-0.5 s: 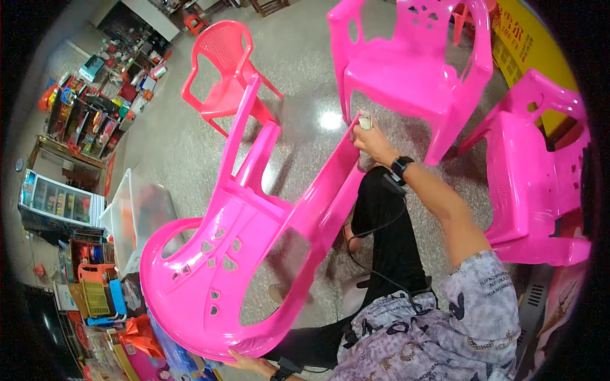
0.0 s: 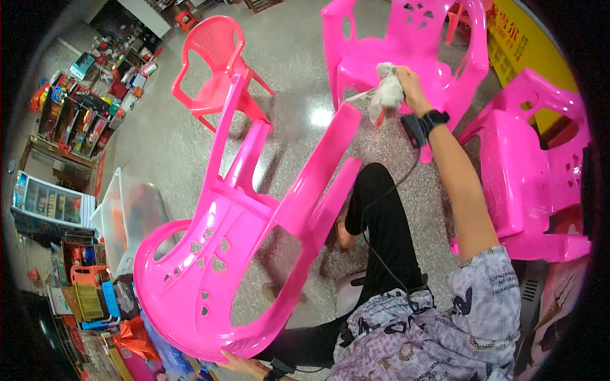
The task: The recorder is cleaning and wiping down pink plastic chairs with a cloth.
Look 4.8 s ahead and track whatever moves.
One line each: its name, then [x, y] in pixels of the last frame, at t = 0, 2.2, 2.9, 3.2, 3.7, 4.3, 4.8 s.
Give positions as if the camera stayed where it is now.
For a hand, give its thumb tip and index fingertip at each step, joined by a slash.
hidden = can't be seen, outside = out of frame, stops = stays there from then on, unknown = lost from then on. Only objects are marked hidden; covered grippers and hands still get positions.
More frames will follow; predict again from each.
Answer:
pink plastic armchair: [250, 229] [239, 236] [239, 236] [239, 236] [237, 228] [240, 220] [242, 211]
off-white cleaning cloth: [385, 93] [369, 253] [369, 253] [369, 253] [366, 251] [379, 235] [358, 218]
left hand: [222, 352]/[213, 355] [233, 272]/[231, 256] [243, 283]/[248, 251] [240, 291]/[246, 259] [207, 331]/[202, 330] [240, 300]/[235, 297] [246, 287]/[242, 285]
right hand: [394, 68]/[390, 71] [383, 138]/[358, 135] [358, 175]/[322, 190] [351, 185]/[315, 200] [366, 244]/[355, 231] [401, 239]/[379, 227] [364, 217]/[354, 195]

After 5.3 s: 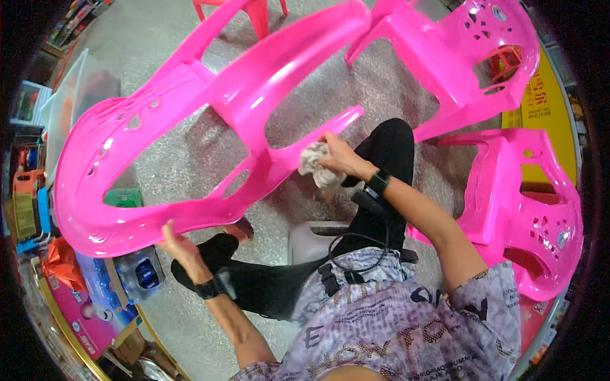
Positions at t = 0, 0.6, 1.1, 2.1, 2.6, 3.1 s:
pink plastic armchair: [195, 105] [199, 137] [192, 142] [213, 140] [213, 115] [210, 123]
off-white cleaning cloth: [317, 164] [300, 169] [326, 161] [368, 148] [284, 186] [356, 150]
left hand: [168, 221]/[160, 215] [137, 245]/[142, 231] [139, 253]/[141, 240] [141, 249]/[146, 235] [139, 240]/[143, 226] [143, 234]/[146, 227]
right hand: [320, 159]/[319, 140] [300, 177]/[289, 166] [326, 138]/[330, 135] [365, 139]/[367, 136] [291, 194]/[285, 192] [358, 156]/[357, 152]

